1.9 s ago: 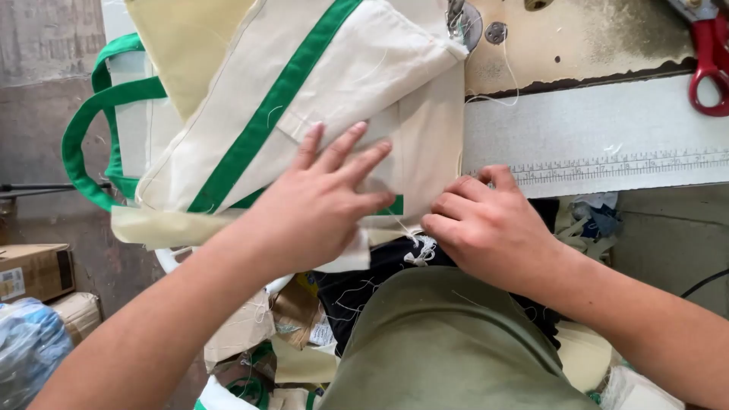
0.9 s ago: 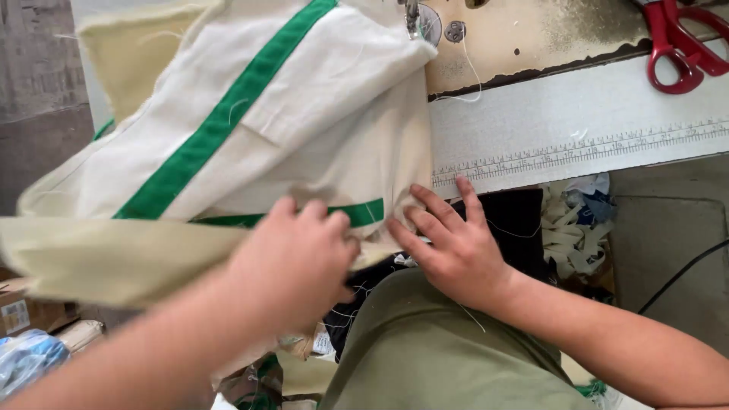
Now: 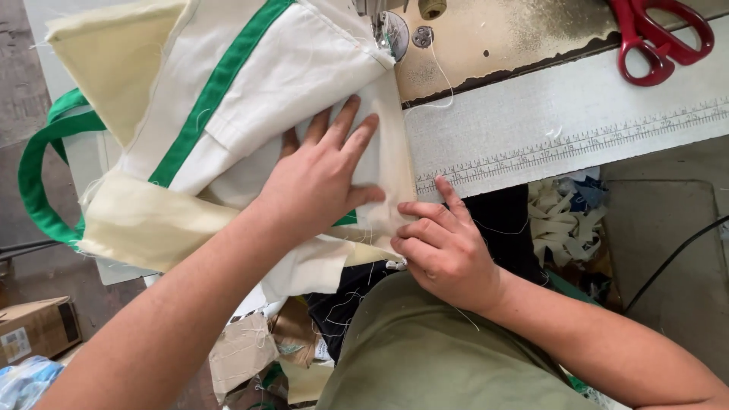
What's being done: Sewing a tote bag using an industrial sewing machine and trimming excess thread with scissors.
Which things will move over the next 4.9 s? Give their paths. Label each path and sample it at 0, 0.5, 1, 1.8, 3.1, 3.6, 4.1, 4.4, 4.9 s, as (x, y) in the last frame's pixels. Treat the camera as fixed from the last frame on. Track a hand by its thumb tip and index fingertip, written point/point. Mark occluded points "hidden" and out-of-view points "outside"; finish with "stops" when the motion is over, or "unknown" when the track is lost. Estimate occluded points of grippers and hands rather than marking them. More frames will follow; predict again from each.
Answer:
cream tote bag with green handles: (239, 131) (241, 127) (242, 147) (246, 142) (269, 154) (282, 138) (243, 146) (243, 151) (245, 156)
left hand: (383, 196)/(372, 118) (390, 178)/(380, 122) (411, 193)/(397, 115) (310, 54)/(256, 17) (325, 40)/(323, 22) outside unknown
right hand: (401, 237)/(396, 245) (402, 239)/(395, 246) (395, 230)/(400, 214) (397, 207)/(398, 157) (415, 208)/(413, 166) (418, 207)/(414, 156) (399, 213)/(400, 161) (406, 213)/(409, 170) (398, 211)/(408, 181)

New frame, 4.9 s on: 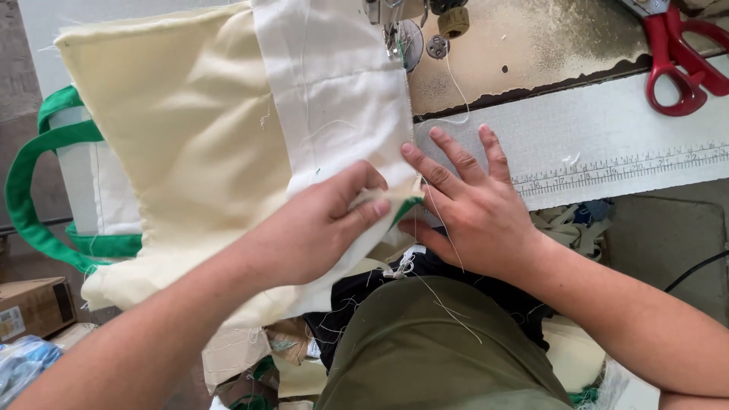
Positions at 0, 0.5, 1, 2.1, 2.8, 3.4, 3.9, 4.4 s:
cream tote bag with green handles: (245, 159) (249, 152) (252, 145) (241, 154) (237, 142) (240, 138) (244, 144) (250, 147)
left hand: (390, 198)/(376, 207) (392, 150)/(391, 122) (399, 246)/(404, 220) (317, 190)/(276, 108) (370, 201)/(344, 135) (369, 212)/(379, 133) (375, 209)/(391, 168) (405, 137)/(409, 129)
right hand: (402, 223)/(415, 192) (415, 220)/(422, 195) (424, 227)/(423, 189) (404, 224)/(411, 179) (397, 223)/(397, 171) (397, 226)/(401, 174) (399, 227)/(411, 165) (400, 225)/(414, 168)

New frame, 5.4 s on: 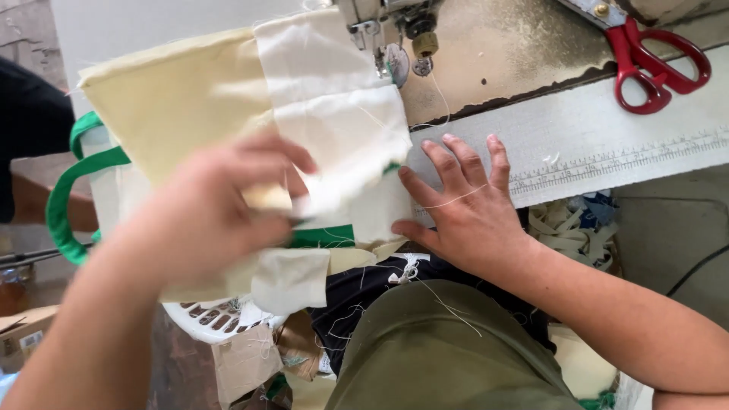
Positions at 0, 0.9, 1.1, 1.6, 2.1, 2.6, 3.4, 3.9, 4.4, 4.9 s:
cream tote bag with green handles: (256, 159) (250, 162) (254, 165) (251, 162) (253, 163) (258, 168) (248, 158) (242, 137) (253, 133) (254, 137)
left hand: (301, 217)/(299, 212) (377, 235)/(372, 219) (391, 167)/(415, 135) (388, 182)/(395, 134) (394, 183)/(389, 134) (399, 165)/(394, 122) (402, 159)/(382, 114) (392, 132)/(373, 77) (380, 140)/(386, 108) (411, 269)/(401, 178)
right hand: (395, 227)/(405, 174) (403, 225)/(413, 188) (422, 219)/(418, 188) (408, 218)/(412, 183) (413, 218)/(415, 191) (420, 222)/(421, 191) (412, 210)/(416, 181) (408, 182)/(404, 145) (427, 189)/(412, 146) (487, 211)/(494, 173)

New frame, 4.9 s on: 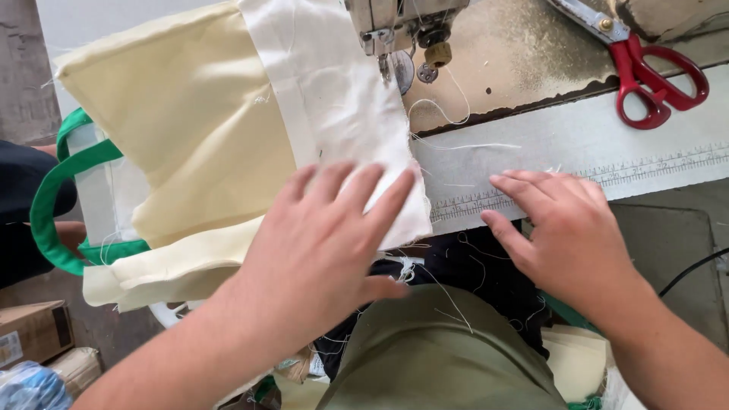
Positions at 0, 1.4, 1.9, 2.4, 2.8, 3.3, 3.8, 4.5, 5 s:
cream tote bag with green handles: (251, 142) (233, 162) (232, 164) (229, 167) (230, 161) (236, 148) stops
left hand: (411, 278)/(403, 186) (343, 213)/(339, 197) (346, 221)/(334, 234) (356, 260)/(357, 253) (353, 223)/(356, 219) (369, 209)/(347, 141) (353, 219)/(334, 138) (376, 214)/(371, 177) (396, 198)/(380, 192)
right hand: (485, 217)/(491, 179) (422, 279)/(431, 279) (390, 280)/(396, 281) (402, 244)/(372, 221) (401, 239)/(398, 236) (404, 241)/(406, 241) (405, 243)/(401, 245) (408, 244)/(399, 242) (414, 244)/(403, 242)

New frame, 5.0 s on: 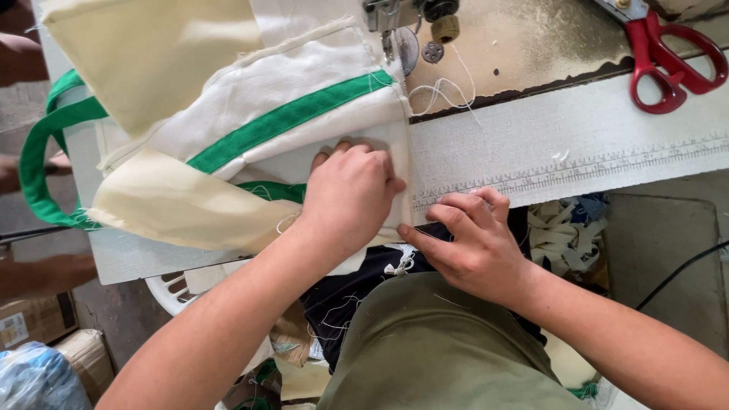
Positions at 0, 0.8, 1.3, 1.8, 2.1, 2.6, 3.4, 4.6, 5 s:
cream tote bag with green handles: (237, 128) (237, 128) (242, 124) (247, 127) (252, 122) (254, 118) (253, 121) (241, 133) (245, 135)
left hand: (401, 187)/(384, 180) (397, 224)/(404, 166) (351, 42)/outside outside (357, 45)/(346, 37) outside (300, 7)/outside (345, 200)/(370, 184) (328, 209)/(389, 179)
right hand: (417, 235)/(406, 232) (406, 224)/(405, 216) (394, 211)/(404, 189) (397, 213)/(406, 186) (397, 213)/(406, 188) (400, 214)/(408, 189) (399, 214)/(406, 185) (402, 212)/(419, 205) (397, 214)/(410, 195)

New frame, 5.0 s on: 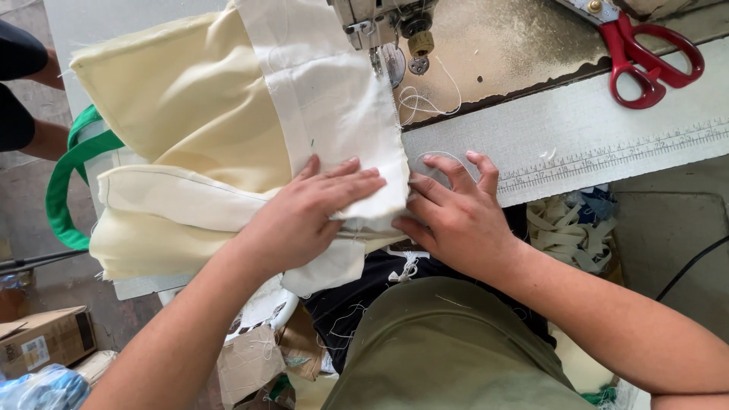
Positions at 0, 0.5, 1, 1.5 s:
left hand: (327, 214)/(383, 183) (327, 218)/(371, 196) (329, 218)/(357, 197) (394, 232)/(381, 174)

